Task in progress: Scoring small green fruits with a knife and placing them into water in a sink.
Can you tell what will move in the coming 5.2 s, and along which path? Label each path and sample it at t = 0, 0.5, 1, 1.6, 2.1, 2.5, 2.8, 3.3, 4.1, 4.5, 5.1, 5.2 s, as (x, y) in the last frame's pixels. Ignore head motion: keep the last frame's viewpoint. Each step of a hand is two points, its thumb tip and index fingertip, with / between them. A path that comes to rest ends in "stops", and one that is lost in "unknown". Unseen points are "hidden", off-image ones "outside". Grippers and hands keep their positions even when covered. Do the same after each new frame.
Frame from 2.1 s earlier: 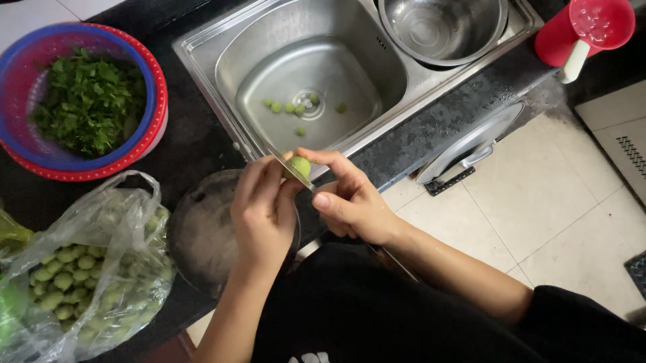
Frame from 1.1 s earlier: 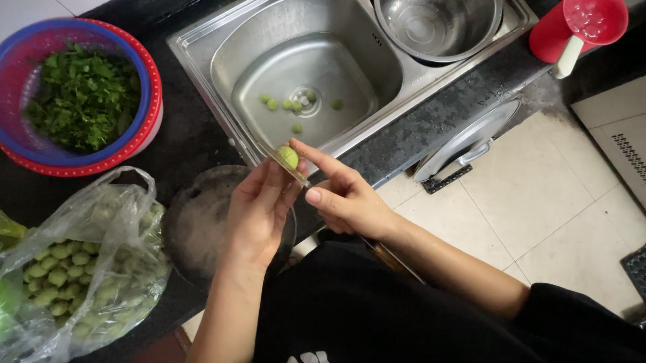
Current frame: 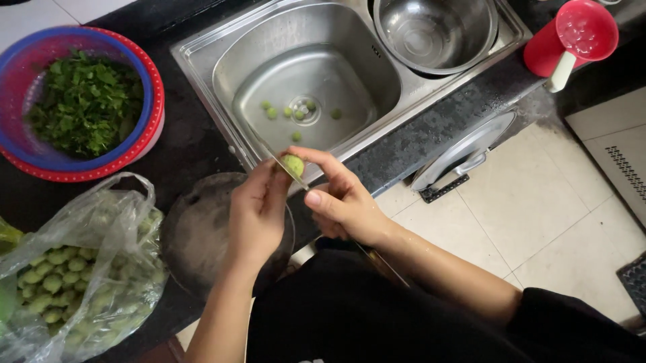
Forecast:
knife with wooden handle: (328, 208) (327, 203) (370, 178) (383, 167) (371, 161) (368, 156) (376, 177) (363, 166) (344, 176) (332, 196) (324, 192) (326, 192)
small green fruit: (292, 166) (299, 169) (300, 128) hidden hidden hidden hidden hidden hidden hidden hidden hidden
small green fruit: hidden hidden hidden hidden hidden hidden hidden hidden (97, 250) (231, 182) (266, 168) (266, 168)
left hand: (291, 173)/(297, 158) (301, 172)/(298, 161) (288, 117)/(300, 128) (282, 119)/(284, 119) (275, 139)/(278, 137) (263, 149)/(270, 143) (223, 170)/(227, 161) (101, 273)/(94, 261) (105, 250)/(96, 245) (217, 190)/(220, 166) (257, 178)/(260, 156) (257, 178)/(261, 155)
right hand: (308, 198)/(296, 151) (317, 190)/(304, 153) (359, 135)/(342, 117) (380, 105)/(349, 118) (370, 106)/(337, 122) (367, 98)/(331, 119) (362, 115)/(334, 129) (347, 114)/(317, 118) (322, 127)/(301, 137) (306, 154)/(317, 182) (311, 146)/(295, 171) (315, 147)/(295, 168)

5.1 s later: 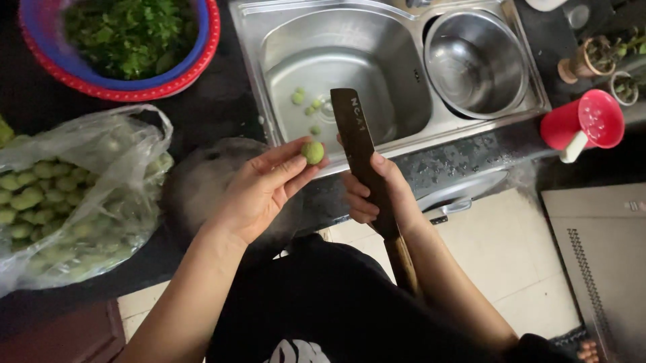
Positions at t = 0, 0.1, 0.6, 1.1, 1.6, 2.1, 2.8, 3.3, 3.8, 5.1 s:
knife with wooden handle: (374, 196) (374, 196) (355, 200) (383, 195) (380, 196) (348, 203) (351, 208) (350, 207) (366, 199) (353, 206)
small green fruit: (313, 152) (313, 151) (304, 148) (304, 161) (311, 159) (320, 151) (319, 155) (318, 153) (319, 143) (329, 149)
left hand: (302, 159)/(309, 137) (303, 159)/(310, 136) (292, 153)/(309, 131) (292, 171)/(313, 130) (298, 168)/(317, 135) (315, 156)/(315, 141) (323, 165)/(331, 151) (320, 164)/(316, 142) (314, 146)/(317, 137) (323, 156)/(334, 154)
right hand: (381, 147)/(348, 165) (382, 149)/(346, 162) (350, 196)/(339, 145) (383, 167)/(354, 138) (379, 167)/(354, 139) (340, 186)/(330, 140) (339, 180)/(327, 143) (338, 173)/(325, 139) (363, 169)/(342, 135) (342, 173)/(335, 136)

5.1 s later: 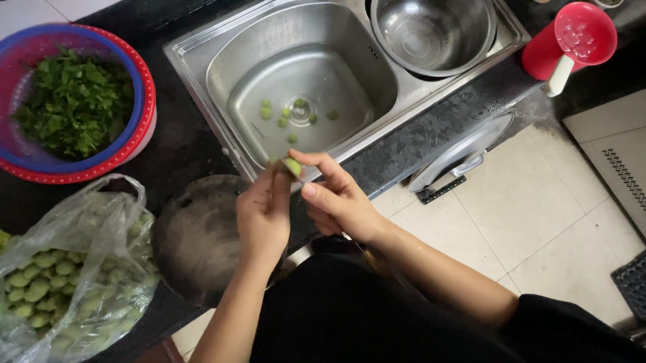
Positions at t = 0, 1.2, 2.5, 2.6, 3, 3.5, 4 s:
knife with wooden handle: (329, 216) (364, 202) (330, 228) (334, 227) (334, 220) (326, 227) (312, 236)
small green fruit: hidden hidden (204, 209) (238, 198) (271, 184) (280, 183) (276, 185)
left hand: (285, 176)/(298, 170) (202, 132)/(206, 133) (194, 218)/(201, 205) (228, 208)/(235, 189) (255, 192)/(263, 174) (278, 198)/(273, 178) (269, 194)/(271, 179)
right hand: (307, 188)/(293, 153) (340, 152)/(322, 149) (299, 189)/(286, 187) (303, 191)/(288, 182) (315, 184)/(292, 182) (302, 192)/(281, 176) (290, 227)/(278, 173)

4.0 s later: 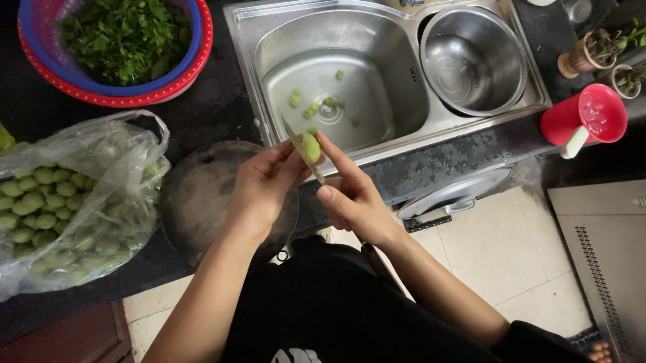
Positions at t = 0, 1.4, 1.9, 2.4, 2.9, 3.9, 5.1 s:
knife with wooden handle: (338, 205) (339, 201) (352, 200) (350, 198) (344, 193) (349, 197) (359, 196)
small green fruit: (308, 148) (315, 147) (298, 142) (308, 144) (313, 142) (316, 140) (340, 141)
left hand: (300, 155)/(302, 142) (310, 160)/(315, 150) (291, 139)/(290, 125) (303, 143)/(307, 136) (301, 142)/(308, 138) (308, 147)/(318, 139) (331, 137)/(347, 141)
right hand: (321, 190)/(317, 135) (324, 184)/(322, 133) (344, 160)/(318, 134) (341, 157)/(324, 127) (331, 170)/(322, 130) (338, 174)/(325, 126) (341, 163)/(349, 126)

